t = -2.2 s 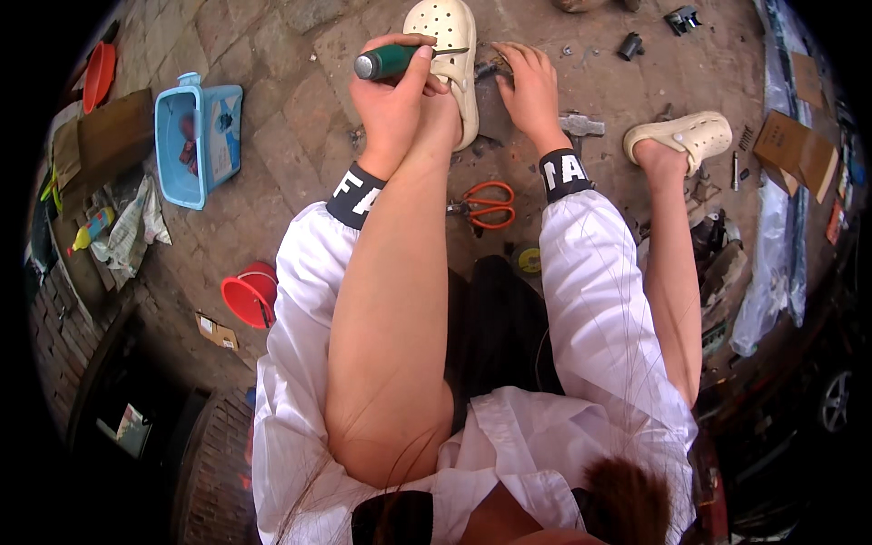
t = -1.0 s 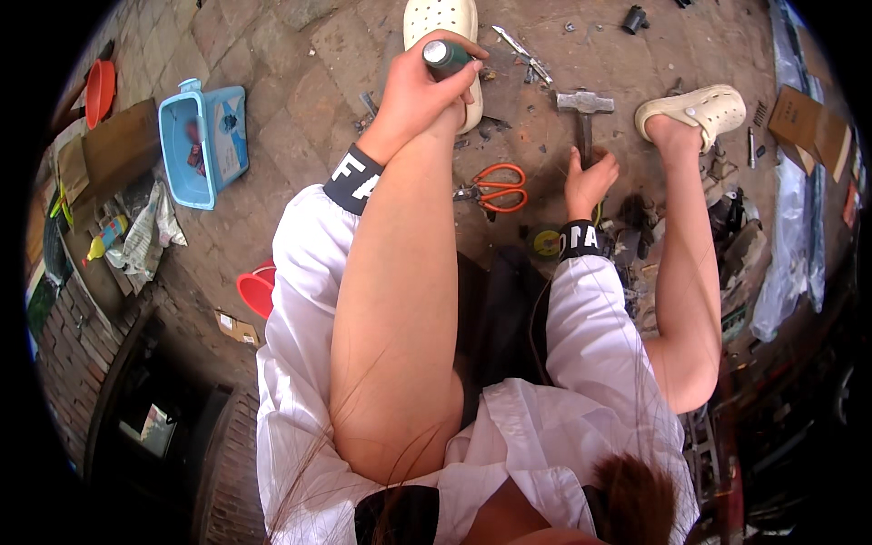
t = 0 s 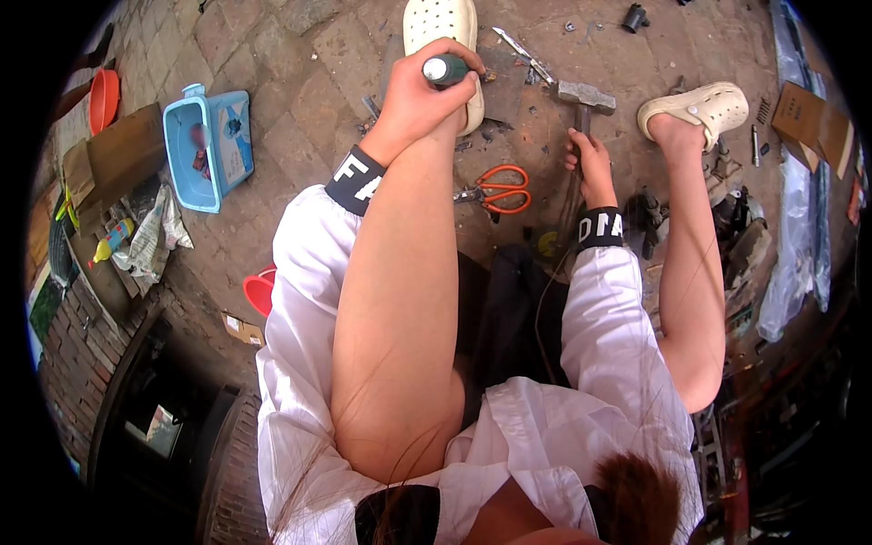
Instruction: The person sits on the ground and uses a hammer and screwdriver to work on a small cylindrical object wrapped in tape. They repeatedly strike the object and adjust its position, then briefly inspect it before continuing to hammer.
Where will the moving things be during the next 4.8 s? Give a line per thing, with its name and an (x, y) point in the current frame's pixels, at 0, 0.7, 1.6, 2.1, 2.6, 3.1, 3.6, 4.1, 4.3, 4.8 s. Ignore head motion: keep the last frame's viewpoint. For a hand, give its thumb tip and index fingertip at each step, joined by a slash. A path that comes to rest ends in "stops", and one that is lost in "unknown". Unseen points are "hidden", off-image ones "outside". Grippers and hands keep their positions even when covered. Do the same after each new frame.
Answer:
green-handled screwdriver: (447, 69) (496, 24) (454, 19) (455, 22) (461, 25) (455, 24) (450, 24) (452, 26) (450, 26) (462, 28)
steel-headed hammer: (583, 128) (591, 122) (625, 126) (641, 118) (561, 117) (507, 112) stops
black-wrapped cylindrical copper coil: (488, 76) (488, 76) (488, 76) (488, 76) (488, 76) (492, 68) (494, 59) (532, 51) (514, 58) (497, 77)
left hand: (474, 77)/(478, 66) (521, 43)/(513, 45) (492, 22)/(482, 24) (484, 23)/(477, 28) (449, 3)/outside (433, 3)/outside stops
right hand: (571, 131)/(571, 137) (615, 108)/(585, 122) (655, 139)/(633, 169) (637, 128)/(642, 142) (575, 127)/(604, 129) (490, 62)/(499, 58) (489, 59)/(500, 57) (533, 41)/(532, 42) (514, 57)/(514, 54) (497, 79)/(500, 76)

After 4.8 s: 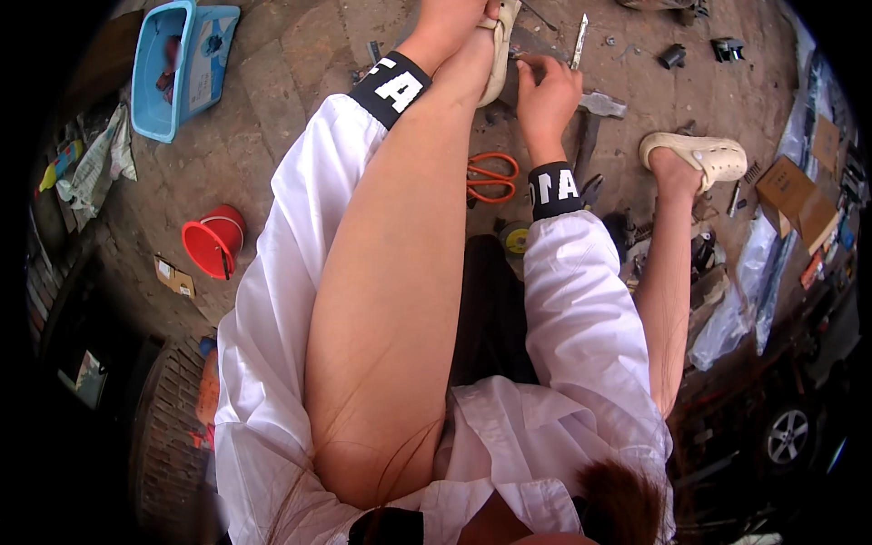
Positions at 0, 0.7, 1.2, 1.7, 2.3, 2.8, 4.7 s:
green-handled screwdriver: (519, 4) (500, 4) (504, 4) (527, 2) (556, 1) (564, 39) outside
steel-headed hammer: (590, 134) (590, 134) (588, 135) (589, 135) (604, 131) (663, 95) hidden
black-wrapped cylindrical copper coil: (531, 64) (516, 54) stops
left hand: outside outside (534, 4)/outside (544, 1)/outside (571, 27)/(565, 22) (571, 62)/(574, 45) (537, 12)/(527, 11)
right hand: (522, 65)/(526, 63) (570, 117)/(584, 112) (569, 150)/(585, 154) (570, 141)/(584, 149) (619, 113)/(587, 131) (672, 115)/(666, 152) unknown

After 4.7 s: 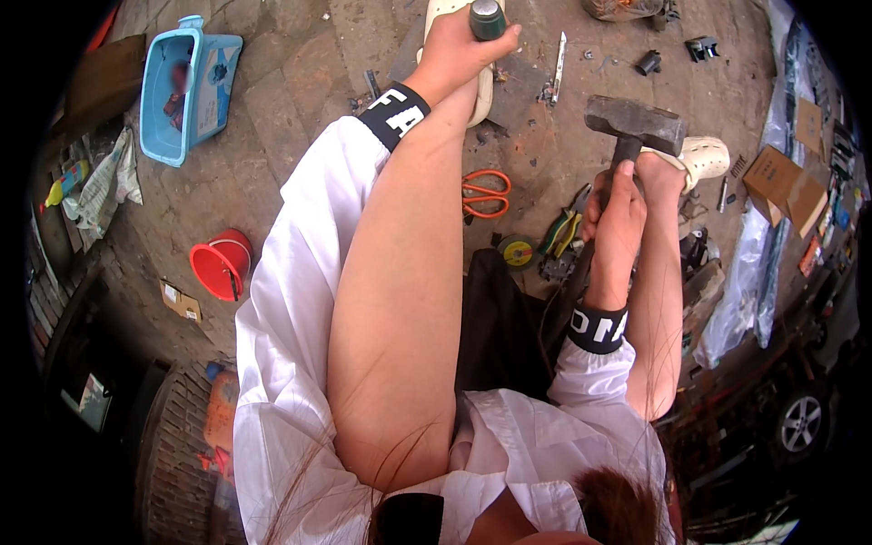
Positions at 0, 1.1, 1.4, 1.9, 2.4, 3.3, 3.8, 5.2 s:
green-handled screwdriver: (486, 22) (490, 27) (494, 28) (535, 32) (543, 118) (507, 30) (499, 24) (507, 21)
steel-headed hammer: hidden (622, 147) (623, 150) (652, 136) (574, 123) (663, 189) (655, 187) (734, 54)
left hand: (517, 35)/(508, 35) (524, 43)/(503, 38) (527, 46)/(505, 39) (551, 53)/(541, 38) (536, 104)/(539, 90) (533, 47)/(510, 43) (528, 40)/(504, 37) (538, 45)/(520, 43)

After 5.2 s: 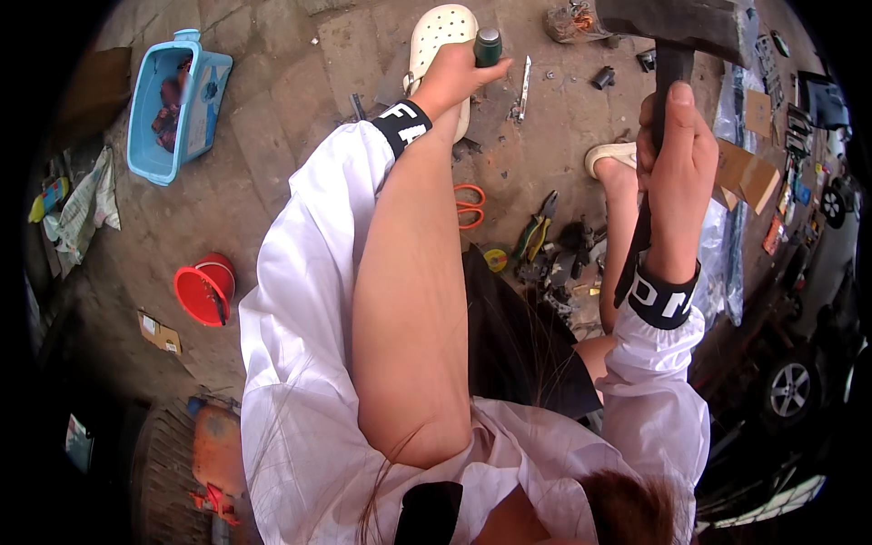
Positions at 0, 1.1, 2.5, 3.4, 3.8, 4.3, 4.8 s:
green-handled screwdriver: (486, 49) (484, 49) (468, 49) (334, 154) (320, 196) (320, 196) hidden
steel-headed hammer: (673, 68) (667, 65) (546, 134) (554, 128) stops
black-wrapped cylindrical copper coil: (477, 98) (477, 98) (477, 98) (481, 91) (477, 79) (503, 76) (542, 473)
left hand: (509, 68)/(493, 67) (504, 65)/(484, 62) (458, 35)/(460, 40) (336, 144)/(335, 152) (368, 131)/(357, 120) (371, 120)/(370, 110) (506, 480)/(543, 423)
right hand: (672, 86)/(640, 127) (674, 89)/(641, 125) (525, 139)/(543, 134) (474, 90)/(481, 84) (525, 92)/(528, 89) (507, 90)/(519, 79) (560, 422)/(618, 455)

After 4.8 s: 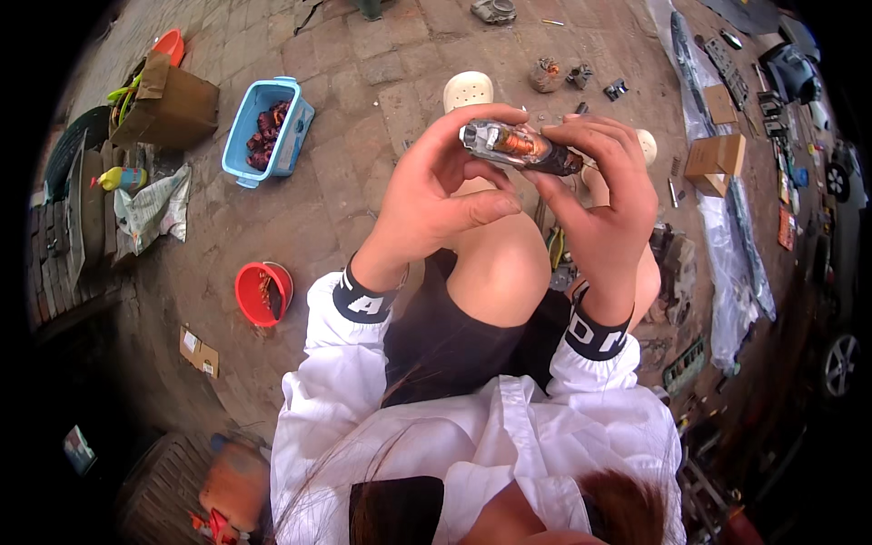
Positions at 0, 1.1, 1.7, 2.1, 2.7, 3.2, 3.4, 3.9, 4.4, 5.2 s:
black-wrapped cylindrical copper coil: (520, 147) (543, 421) (562, 433) (559, 433) (557, 415) (558, 419) (564, 422) (577, 415) (578, 412) (590, 398)
left hand: (513, 198)/(507, 117) (540, 439)/(523, 364) (540, 448)/(537, 400) (533, 442)/(534, 385) (537, 425)/(531, 364) (527, 420)/(526, 376) (530, 426)/(533, 377) (540, 417)/(547, 386) (538, 405)/(537, 400) (516, 359)/(528, 421)
right hand: (543, 176)/(561, 135) (591, 408)/(616, 403) (598, 422)/(621, 403) (615, 423)/(620, 409) (600, 419)/(617, 391) (583, 428)/(612, 399) (588, 431)/(613, 398) (607, 419)/(629, 385) (615, 409)/(627, 385) (609, 417)/(642, 365)

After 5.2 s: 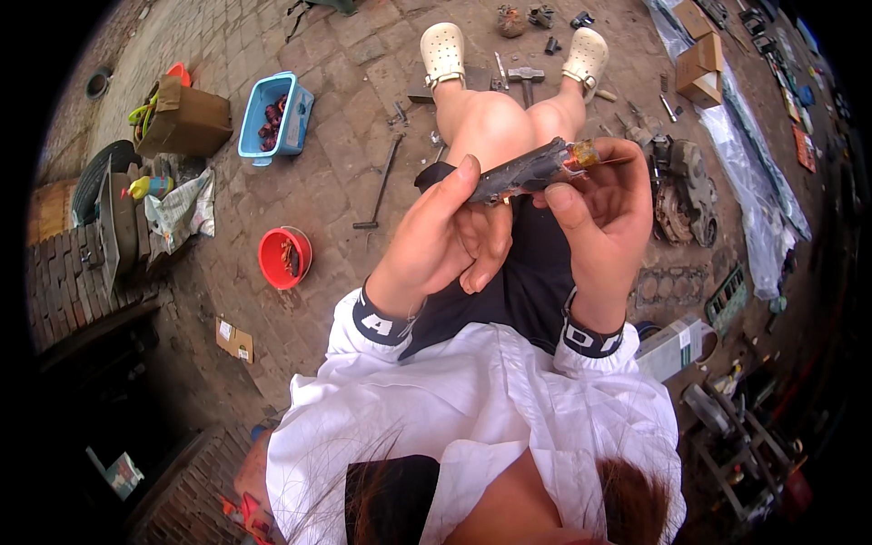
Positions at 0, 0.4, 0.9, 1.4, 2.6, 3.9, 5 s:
black-wrapped cylindrical copper coil: (529, 172) (549, 173) (523, 182) (533, 179) (580, 241) (434, 165) (469, 157)
left hand: (446, 156)/(487, 243) (512, 181)/(529, 193) (504, 185)/(531, 208) (515, 203)/(532, 189) (556, 262)/(566, 236) (444, 175)/(437, 149) (474, 166)/(481, 160)
right hand: (559, 187)/(589, 142) (551, 185)/(576, 142) (547, 186)/(550, 154) (552, 198)/(553, 160) (627, 251)/(630, 235) (479, 169)/(477, 157) (512, 157)/(489, 163)

